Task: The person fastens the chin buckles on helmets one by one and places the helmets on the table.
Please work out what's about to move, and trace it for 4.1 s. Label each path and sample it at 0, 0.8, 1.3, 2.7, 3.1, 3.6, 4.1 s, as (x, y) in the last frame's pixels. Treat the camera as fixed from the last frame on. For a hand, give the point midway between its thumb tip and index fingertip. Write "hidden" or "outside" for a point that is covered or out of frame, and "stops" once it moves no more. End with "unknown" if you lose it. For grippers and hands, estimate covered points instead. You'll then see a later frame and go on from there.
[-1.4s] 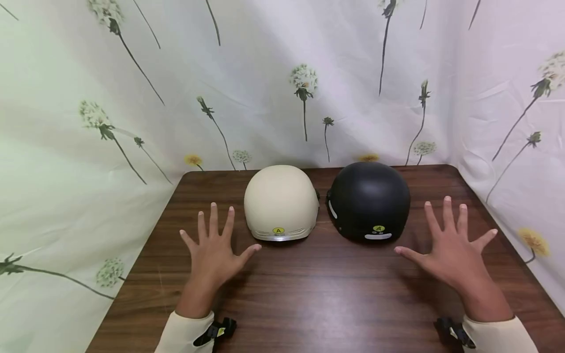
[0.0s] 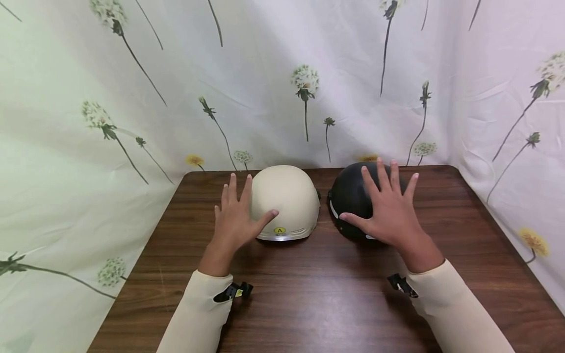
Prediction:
right hand: (342, 192) (308, 193) (294, 194) (293, 200) stops

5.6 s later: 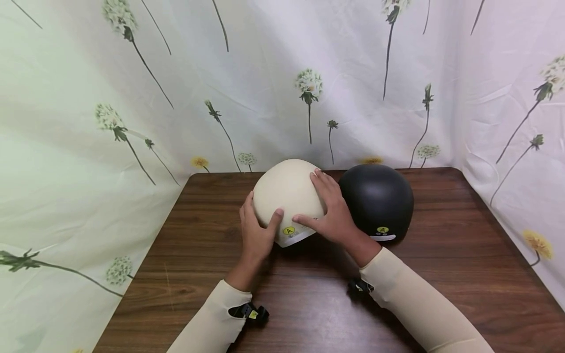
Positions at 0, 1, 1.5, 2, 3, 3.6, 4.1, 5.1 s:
right hand: (291, 194) (285, 197) (291, 191) (292, 188) (290, 198) (291, 199) (293, 207) (285, 212)

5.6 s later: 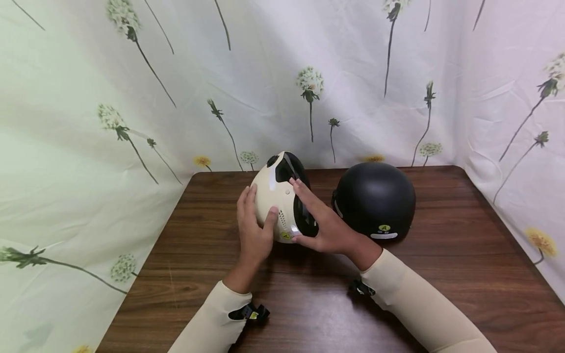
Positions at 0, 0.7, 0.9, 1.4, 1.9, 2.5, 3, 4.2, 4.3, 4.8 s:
left hand: (255, 194) (257, 198) (256, 199) (250, 202) (248, 205) (242, 207) (238, 207) (243, 206) (244, 208) (246, 213)

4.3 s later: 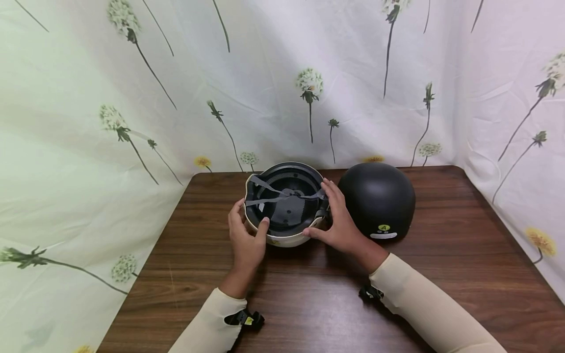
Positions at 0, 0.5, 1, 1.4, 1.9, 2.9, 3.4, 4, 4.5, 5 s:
left hand: (244, 208) (246, 213) (248, 213) (249, 211) (251, 210) (247, 199) (268, 187) (296, 180) (307, 176) (316, 179)
right hand: (302, 204) (304, 205) (305, 204) (306, 202) (305, 198) (314, 197) (316, 198) (319, 199) stops

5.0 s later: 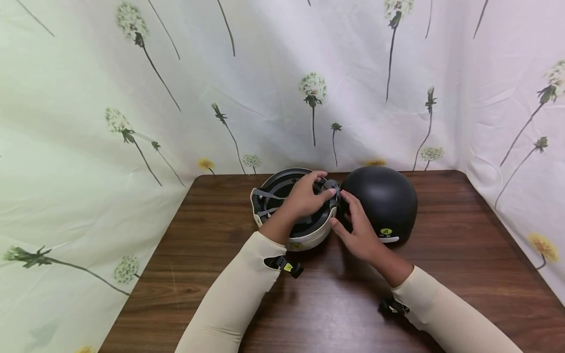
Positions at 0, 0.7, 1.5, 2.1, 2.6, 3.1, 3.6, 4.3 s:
left hand: (319, 182) (321, 186) (312, 187) (319, 187) (318, 193) (313, 191) stops
right hand: (324, 203) (321, 206) (321, 211) (321, 212) (322, 209) (335, 206) (339, 207) (347, 211)

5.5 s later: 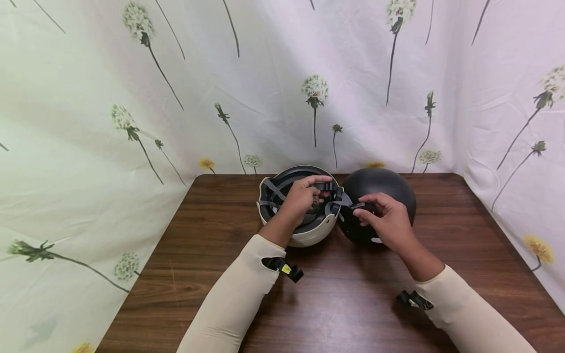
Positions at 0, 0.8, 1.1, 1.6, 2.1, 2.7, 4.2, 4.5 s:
right hand: (345, 206) (338, 191) (333, 186) (332, 183) (330, 182) (327, 181) (319, 181) (320, 180)

